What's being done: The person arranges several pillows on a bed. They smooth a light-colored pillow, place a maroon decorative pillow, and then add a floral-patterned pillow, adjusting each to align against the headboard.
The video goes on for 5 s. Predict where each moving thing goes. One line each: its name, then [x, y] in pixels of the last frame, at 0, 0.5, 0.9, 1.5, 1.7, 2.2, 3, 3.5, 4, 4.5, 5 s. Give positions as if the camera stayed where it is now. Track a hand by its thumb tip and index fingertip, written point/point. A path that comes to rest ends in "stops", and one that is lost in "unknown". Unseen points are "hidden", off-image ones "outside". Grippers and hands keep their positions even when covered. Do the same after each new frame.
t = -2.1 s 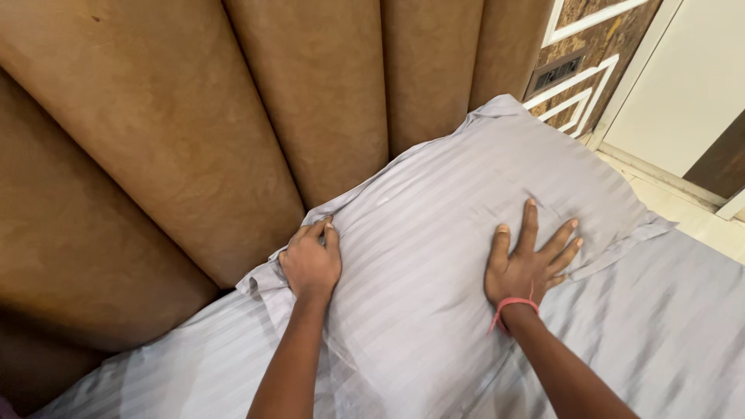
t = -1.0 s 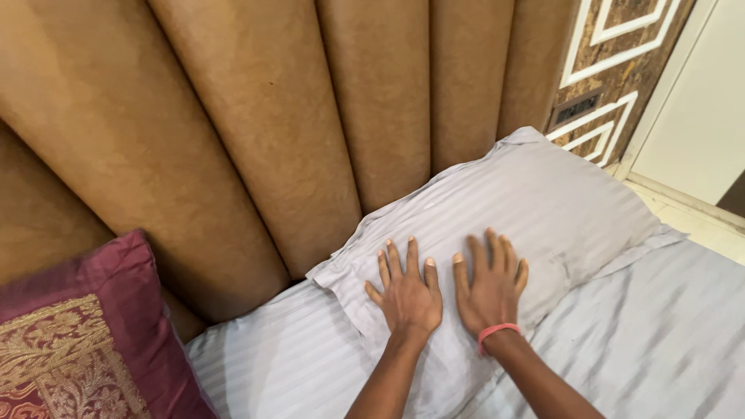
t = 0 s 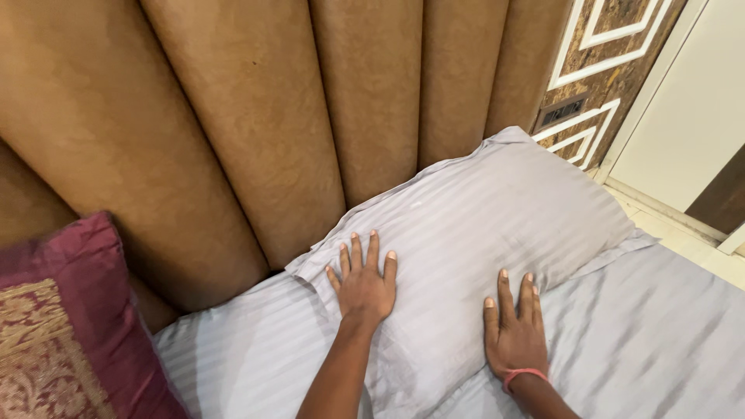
left hand: [392, 255]/[372, 232] [499, 280]/[483, 235] [499, 349]/[508, 310] [519, 338]/[523, 309] [527, 338]/[530, 309] [534, 355]/[534, 329] [464, 242]/[466, 220] [440, 237]/[432, 208] stops
right hand: [486, 301]/[504, 270] [518, 302]/[527, 300] [507, 275]/[535, 263] [542, 308]/[560, 288] [542, 308]/[562, 288] [552, 297]/[581, 276] [556, 234]/[559, 228] [445, 233]/[452, 200] [441, 231]/[449, 200] stops

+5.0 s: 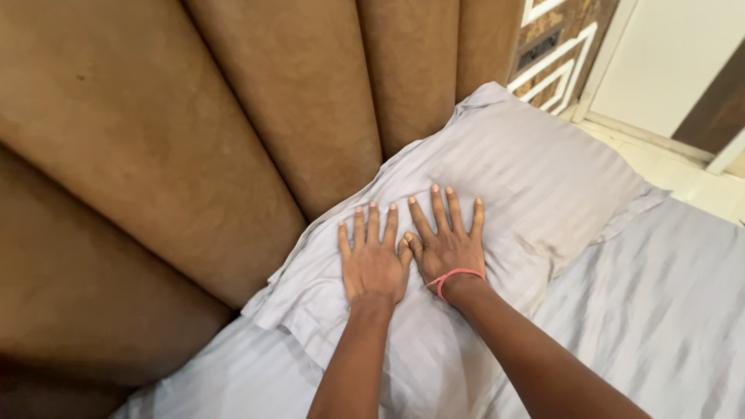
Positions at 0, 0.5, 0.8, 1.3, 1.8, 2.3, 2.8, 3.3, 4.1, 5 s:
maroon cushion with gold embroidery: outside outside outside outside outside outside outside outside outside [181, 417]
left hand: [408, 239]/[390, 202] [389, 252]/[334, 232] [385, 285]/[353, 246] [377, 306]/[367, 269] [291, 322]/[292, 296] outside/[59, 393] outside outside outside outside
right hand: [408, 233]/[411, 196] [398, 240]/[401, 199] [400, 242]/[403, 204] [404, 249]/[403, 211] [372, 320]/[388, 257] [154, 410]/[212, 350] [114, 415]/[175, 380] outside/[198, 407] [193, 395]/[237, 386] [280, 316]/[332, 297]

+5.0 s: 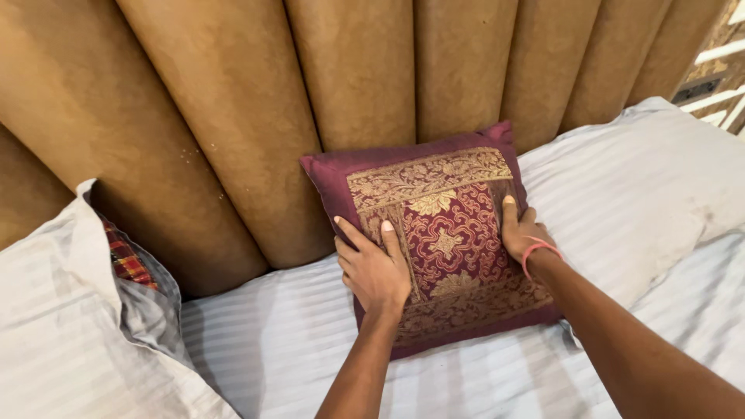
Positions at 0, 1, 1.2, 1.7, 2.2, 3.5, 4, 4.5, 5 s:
maroon cushion with gold embroidery: [440, 239] [424, 257] stops
light grey striped pillow: [70, 338] [70, 338] [70, 338] [70, 338] outside [100, 410] [128, 413] [136, 416] [132, 406]
left hand: [386, 226]/[335, 220] [353, 267]/[324, 236] [295, 276]/[264, 249] [96, 345]/[7, 337] [83, 360]/[79, 356] [295, 236]/[303, 252] [145, 307]/[112, 310] [162, 328]/[132, 325] [102, 294]/[109, 299]
right hand: [509, 203]/[529, 214] [363, 247]/[397, 204] [307, 266]/[333, 222] [129, 377]/[166, 310] [131, 373]/[189, 334] [333, 278]/[338, 270] [249, 268]/[288, 218] [231, 286]/[300, 220] [261, 266]/[301, 247]

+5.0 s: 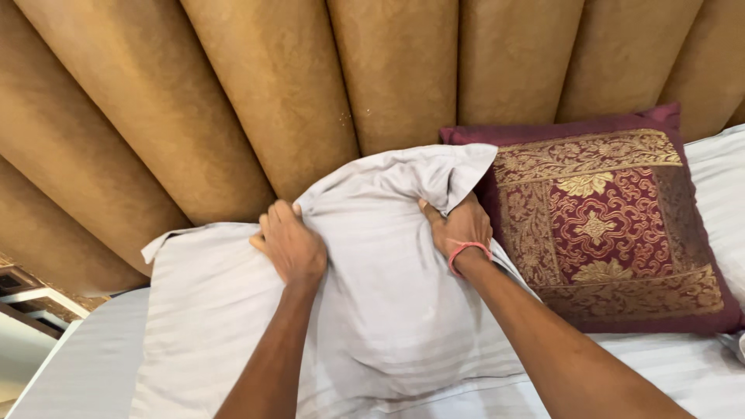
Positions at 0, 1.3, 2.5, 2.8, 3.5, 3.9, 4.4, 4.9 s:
light grey striped pillow: [326, 297] [355, 245] [344, 273] [332, 285] [289, 263] [296, 257] [289, 264] [293, 284]
left hand: [297, 207]/[299, 213] [363, 199]/[340, 192] [355, 218]/[341, 221] [363, 224]/[343, 220] [369, 228]/[349, 215] [374, 229]/[354, 213] [371, 231]/[347, 207] [371, 265]/[355, 240]
right hand: [421, 203]/[455, 192] [424, 178]/[417, 165] [405, 206]/[396, 198] [410, 209]/[402, 200] [409, 264]/[429, 229] [407, 259]/[429, 227] [397, 258]/[416, 225] [412, 327]/[409, 290]

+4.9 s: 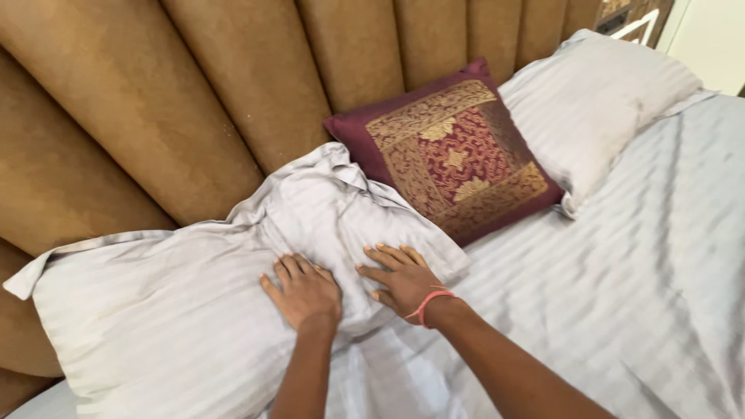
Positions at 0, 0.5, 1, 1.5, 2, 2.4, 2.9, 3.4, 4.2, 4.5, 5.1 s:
left hand: [319, 268]/[295, 255] [451, 348]/[423, 353] [425, 320]/[421, 311] [436, 315]/[432, 315] [395, 357]/[371, 348] [367, 372]/[347, 370] [350, 343]/[336, 341] [346, 332]/[336, 331] [345, 351]/[338, 354] [333, 340]/[322, 339] [323, 318]/[310, 321]
right hand: [377, 295]/[361, 268] [487, 338]/[528, 357] [503, 317]/[503, 318] [491, 304]/[492, 300] [454, 333]/[428, 312] [379, 375]/[380, 344] [364, 318]/[357, 306] [384, 310]/[381, 299] [362, 296]/[362, 280] unknown

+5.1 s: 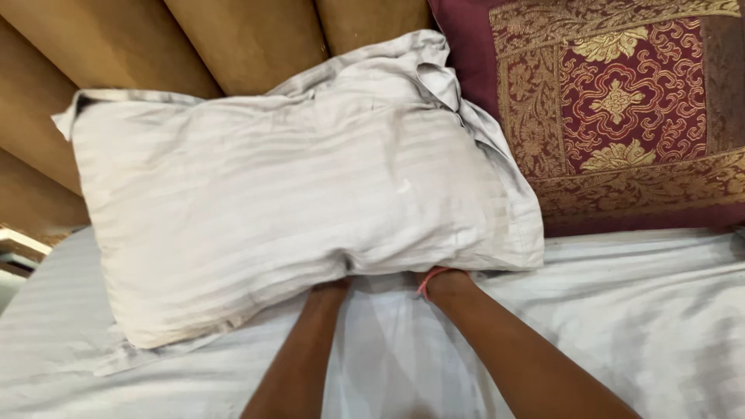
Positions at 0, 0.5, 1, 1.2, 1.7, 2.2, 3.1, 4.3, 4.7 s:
light grey striped pillow: [309, 186] [309, 186] [309, 186] [309, 186] [309, 186] [309, 186] [284, 170] [159, 206] [260, 260]
left hand: [341, 232]/[331, 229] [325, 226]/[317, 223] [355, 263]/[340, 262] [359, 262]/[343, 250] [364, 275]/[342, 253] [371, 280]/[362, 258] [252, 230]/[255, 205] unknown

